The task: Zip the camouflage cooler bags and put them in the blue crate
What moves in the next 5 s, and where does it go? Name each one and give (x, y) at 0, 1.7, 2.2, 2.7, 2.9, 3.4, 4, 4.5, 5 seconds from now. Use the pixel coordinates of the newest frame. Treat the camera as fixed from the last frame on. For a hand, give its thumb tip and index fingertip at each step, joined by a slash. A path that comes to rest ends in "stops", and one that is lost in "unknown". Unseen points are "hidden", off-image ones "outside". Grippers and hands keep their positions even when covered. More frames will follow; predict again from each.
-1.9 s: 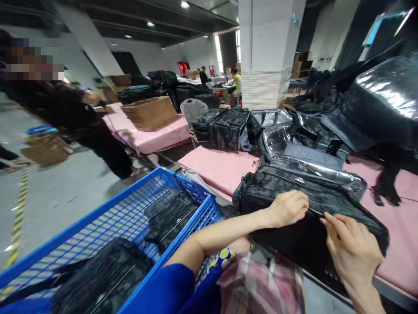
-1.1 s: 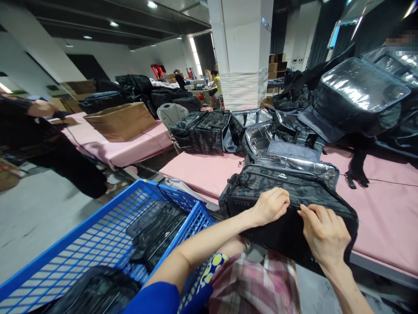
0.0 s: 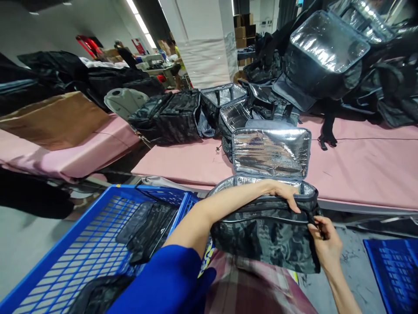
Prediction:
camouflage cooler bag with silver lining: (268, 209) (272, 178) (280, 185) (284, 188) (282, 186) (282, 187) (270, 189) (268, 186) (279, 203)
small black thread snips: (320, 228) hidden (275, 222) (270, 229) (261, 231) (263, 235) (346, 268) (345, 249) (353, 217)
left hand: (300, 217)/(299, 213) (207, 190)/(207, 178) (257, 229)/(254, 234) (260, 237)/(256, 228) (259, 244)/(256, 237) (255, 236)/(256, 239) (207, 229)/(201, 223) (215, 218)/(209, 232) (222, 190)/(222, 186)

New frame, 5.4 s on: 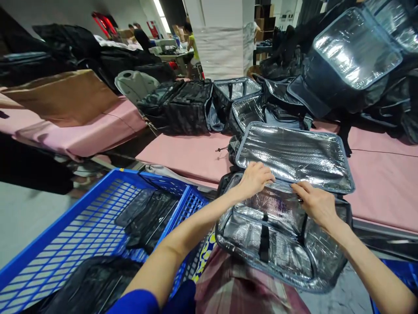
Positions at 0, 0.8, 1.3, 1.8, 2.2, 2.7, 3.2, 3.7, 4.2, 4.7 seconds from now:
small black thread snips: (297, 188) (307, 184) (294, 185) (290, 181) (278, 179) (288, 184) (279, 185) (281, 185) (292, 182) (303, 179)
left hand: (273, 180)/(273, 181) (281, 191)/(280, 196) (282, 193)/(279, 198) (263, 173)/(262, 178) (262, 175)/(262, 178) (259, 184)/(262, 185) (257, 189)/(261, 187) (258, 189)/(262, 188) (258, 188)/(262, 187) (261, 187)/(266, 186)
right hand: (306, 195)/(291, 186) (301, 188)/(303, 177) (300, 187)/(295, 185) (299, 184)/(292, 182) (286, 180)/(283, 178) (284, 185)/(285, 182) (279, 185)/(279, 184) (280, 184)/(280, 184) (288, 183)/(288, 182) (300, 181)/(299, 179)

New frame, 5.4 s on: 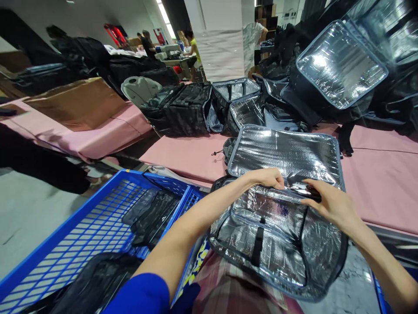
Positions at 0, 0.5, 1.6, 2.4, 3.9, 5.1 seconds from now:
small black thread snips: (308, 191) (293, 188) (298, 193) (302, 192) (308, 198) (293, 193)
left hand: (282, 190)/(281, 193) (282, 190)/(281, 193) (281, 189)/(282, 192) (291, 197)/(286, 199) (288, 194)/(285, 195) (271, 204)/(272, 214)
right hand: (303, 194)/(303, 183) (301, 189)/(296, 190) (306, 192)/(299, 191) (317, 196)/(304, 195) (308, 201)/(308, 197) (296, 196)/(297, 192)

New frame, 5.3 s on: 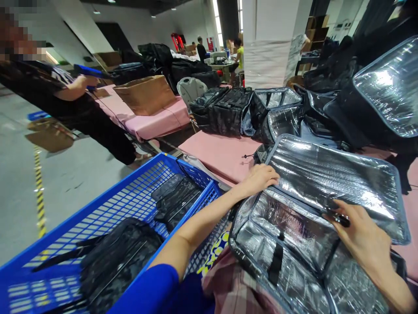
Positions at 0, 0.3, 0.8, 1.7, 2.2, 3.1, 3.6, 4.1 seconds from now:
camouflage cooler bag with silver lining: (315, 234) (314, 235) (315, 244) (316, 245) (315, 245) (318, 245) (319, 243) (318, 241)
small black thread snips: (338, 217) (311, 206) (320, 205) (316, 200) (340, 209) (347, 214) (331, 208) (333, 218)
left hand: (278, 184)/(279, 185) (278, 190)/(277, 189) (286, 194)/(287, 194) (293, 194)/(295, 197) (314, 205)/(312, 203) (315, 202)/(313, 205) (314, 202)/(311, 205) (311, 202)/(312, 205)
right hand: (336, 218)/(337, 202) (318, 208)/(309, 203) (314, 206)/(315, 212) (310, 204)/(311, 206) (331, 213)/(331, 217) (347, 219)/(348, 206) (347, 212)/(338, 209) (350, 220)/(337, 216)

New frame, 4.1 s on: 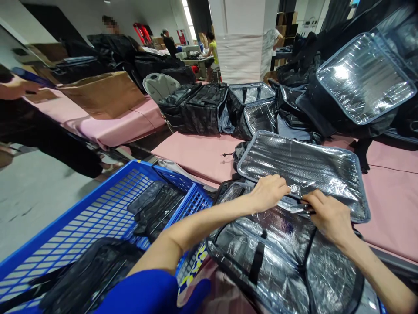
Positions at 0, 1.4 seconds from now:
camouflage cooler bag with silver lining: (291, 227) (282, 211)
left hand: (283, 191)/(285, 194) (248, 186)/(250, 186)

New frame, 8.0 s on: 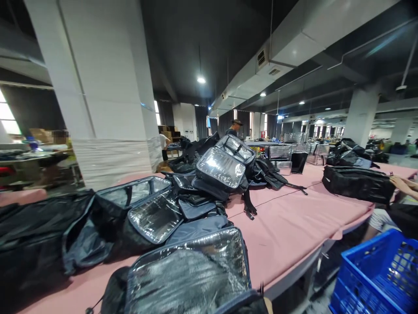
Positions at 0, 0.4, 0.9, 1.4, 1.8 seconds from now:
camouflage cooler bag with silver lining: hidden hidden hidden (182, 291) outside
small black thread snips: hidden hidden hidden (237, 292) outside

